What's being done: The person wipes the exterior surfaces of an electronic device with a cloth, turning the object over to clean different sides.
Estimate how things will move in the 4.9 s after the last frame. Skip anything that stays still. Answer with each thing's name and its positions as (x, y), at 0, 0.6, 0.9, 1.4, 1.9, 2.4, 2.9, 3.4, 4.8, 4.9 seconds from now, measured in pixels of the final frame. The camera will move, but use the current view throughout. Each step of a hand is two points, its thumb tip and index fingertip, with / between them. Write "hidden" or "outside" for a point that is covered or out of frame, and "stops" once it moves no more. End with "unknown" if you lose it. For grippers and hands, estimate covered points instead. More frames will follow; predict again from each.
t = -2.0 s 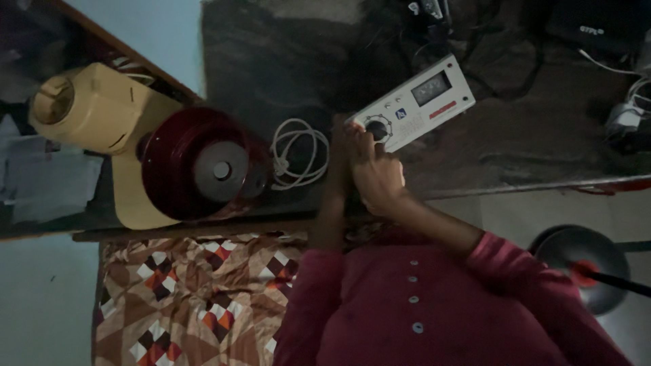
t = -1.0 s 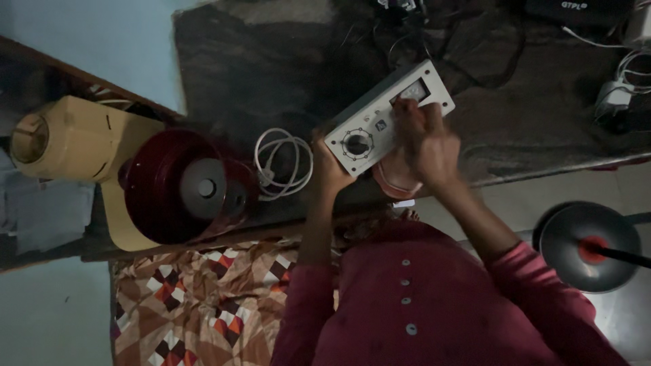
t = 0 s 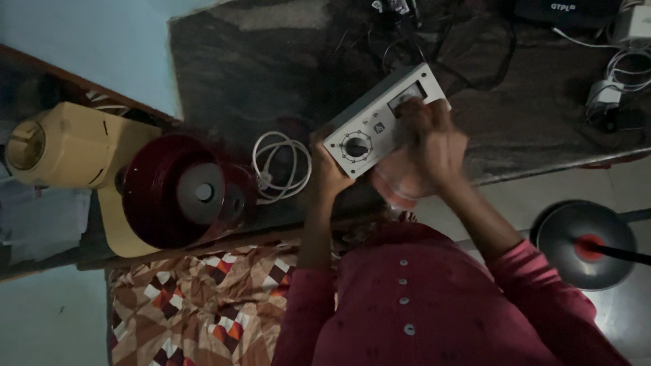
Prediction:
orange striped cloth: (400, 179) (415, 164) (405, 175) (442, 160) (410, 172) (397, 176) (407, 162) (394, 176) (396, 175) (405, 162)
right hand: (425, 120)/(417, 100) (426, 112)/(424, 93) (400, 113)/(401, 96) (434, 111)/(431, 87) (418, 121)/(409, 105) (401, 119)/(393, 108) (422, 116)/(416, 93) (396, 120)/(388, 103) (407, 119)/(397, 103) (417, 110)/(409, 94)

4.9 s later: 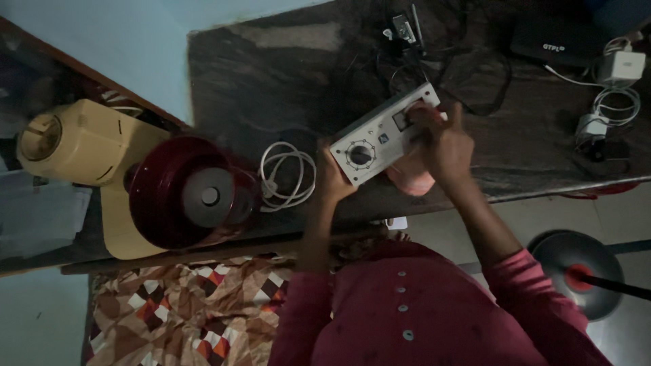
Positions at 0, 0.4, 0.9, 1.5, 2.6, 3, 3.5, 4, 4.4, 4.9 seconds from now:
grey and white voltage stabilizer box: (386, 132) (388, 135) (388, 134) (389, 135) (389, 132) (384, 130) (376, 125) (391, 143) (407, 155) (421, 163)
orange striped cloth: (411, 175) (402, 191) (417, 172) (436, 177) (395, 208) (419, 186) (417, 206) (427, 197) (408, 242) (408, 251)
left hand: (363, 174)/(333, 141) (365, 176)/(336, 141) (365, 177)/(334, 141) (364, 177)/(334, 141) (362, 177)/(328, 140) (361, 174)/(329, 139) (360, 167)/(325, 138) (373, 182)/(339, 159) (375, 186)/(379, 187) (410, 217)/(408, 207)
right hand: (424, 128)/(417, 112) (408, 140)/(405, 125) (428, 125)/(424, 110) (428, 125)/(428, 113) (390, 178)/(383, 153) (430, 145)/(425, 123) (360, 199)/(352, 173) (452, 162)/(443, 155) (430, 200)/(433, 208) (420, 207)/(420, 212)

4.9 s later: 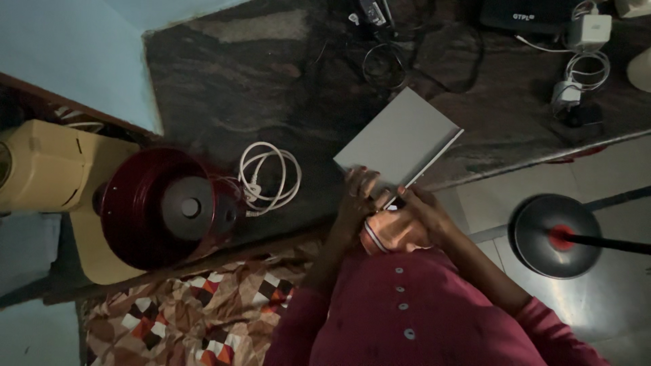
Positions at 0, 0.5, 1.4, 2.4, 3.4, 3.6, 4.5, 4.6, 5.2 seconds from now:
grey and white voltage stabilizer box: (399, 142) (402, 144) (403, 140) (379, 134) (389, 122) (390, 119) (385, 98) stops
orange striped cloth: (394, 232) (394, 231) (391, 218) (425, 192) (420, 189) (432, 180) (406, 151) (395, 147) (395, 144)
left hand: (393, 198)/(389, 190) (392, 203)/(393, 194) (355, 139)/(360, 136) (346, 153)/(351, 152) (365, 139)/(364, 135) (367, 130)/(359, 126) (353, 91)/(378, 98) (351, 90)/(377, 99) (348, 90)/(371, 96)
right hand: (401, 187)/(402, 191) (403, 190)/(404, 196) (409, 187)/(412, 175) (409, 154)/(415, 153) (455, 166)/(459, 149) (464, 162)/(471, 150) (404, 129)/(427, 92) (382, 141)/(404, 98) (391, 137)/(400, 101)

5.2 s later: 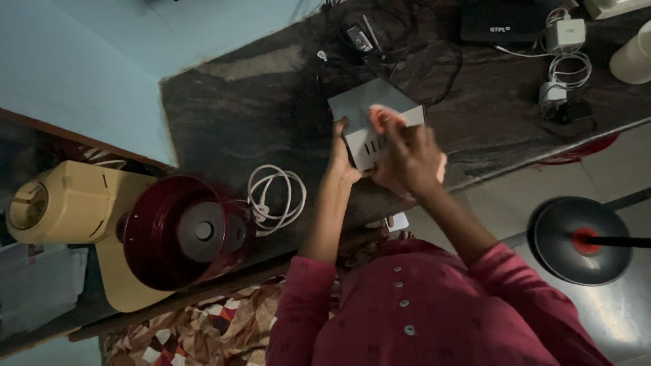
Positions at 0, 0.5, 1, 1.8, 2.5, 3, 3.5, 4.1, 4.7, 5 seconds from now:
grey and white voltage stabilizer box: (376, 123) (378, 122) (384, 115) (383, 112) (393, 128) (395, 126) (394, 123) (392, 121) (385, 117) (382, 118)
orange striped cloth: (390, 163) (388, 160) (389, 171) (412, 194) (447, 188) (429, 222) (444, 191) (421, 196) (405, 207) (401, 199)
left hand: (343, 119)/(366, 123) (343, 117)/(371, 121) (344, 114)/(377, 118) (341, 120)/(368, 123) (361, 124)/(386, 128) (357, 127)/(380, 128) (360, 127)/(382, 123) (358, 130)/(385, 125) (354, 127)/(377, 137) (350, 125)/(379, 135)
right hand: (386, 157)/(388, 123) (388, 140)/(389, 118) (392, 145)/(393, 125) (378, 165)/(366, 147) (448, 150)/(444, 131) (412, 190)/(397, 176) (450, 155)/(445, 136) (416, 163)/(422, 144) (391, 180)/(378, 165) (389, 163)/(392, 145)

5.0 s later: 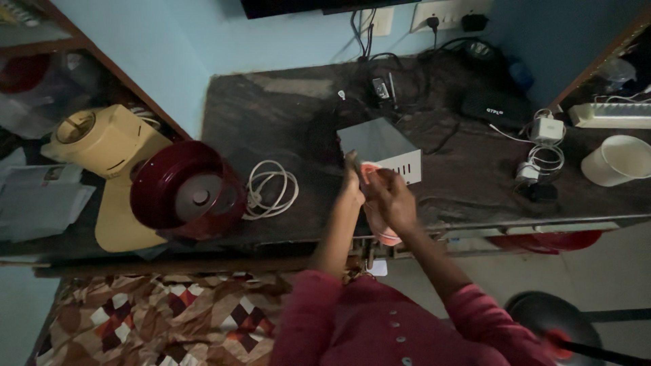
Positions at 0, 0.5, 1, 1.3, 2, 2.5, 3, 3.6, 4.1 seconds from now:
orange striped cloth: (378, 218) (403, 201) (402, 208) (394, 208) (394, 206) (397, 197) (395, 208) (395, 200) (367, 220)
left hand: (351, 151)/(375, 167) (352, 150)/(377, 158) (351, 151)/(369, 162) (350, 150)/(375, 159) (346, 152)/(368, 158) (346, 148)/(370, 158) (341, 150)/(365, 156) stops
right hand: (376, 182)/(382, 169) (407, 168)/(417, 149) (364, 181)/(362, 167) (390, 161)/(397, 151) (358, 183)/(357, 167) (411, 159)/(410, 143) (360, 181)/(362, 171) (409, 171)/(408, 155) (358, 193)/(353, 178)

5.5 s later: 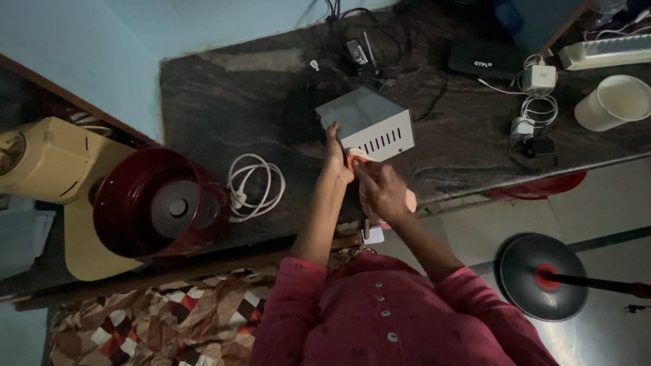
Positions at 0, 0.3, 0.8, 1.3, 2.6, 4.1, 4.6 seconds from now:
grey and white voltage stabilizer box: (366, 125) (365, 128) (367, 124) (366, 130) (372, 151) (358, 153) (353, 151)
orange striped cloth: (381, 203) (400, 186) (390, 197) (392, 189) (396, 208) (384, 249) (441, 248)
left hand: (332, 123)/(354, 131) (333, 125)/(353, 133) (336, 128)/(350, 137) (338, 132)/(356, 136) (347, 169)/(348, 193) (380, 202)/(323, 168) (352, 205)/(312, 154)
right hand: (368, 182)/(358, 166) (411, 159)/(413, 149) (366, 175)/(355, 158) (398, 160)/(391, 146) (412, 190)/(414, 179) (389, 232)/(386, 223) (425, 220)/(425, 210)

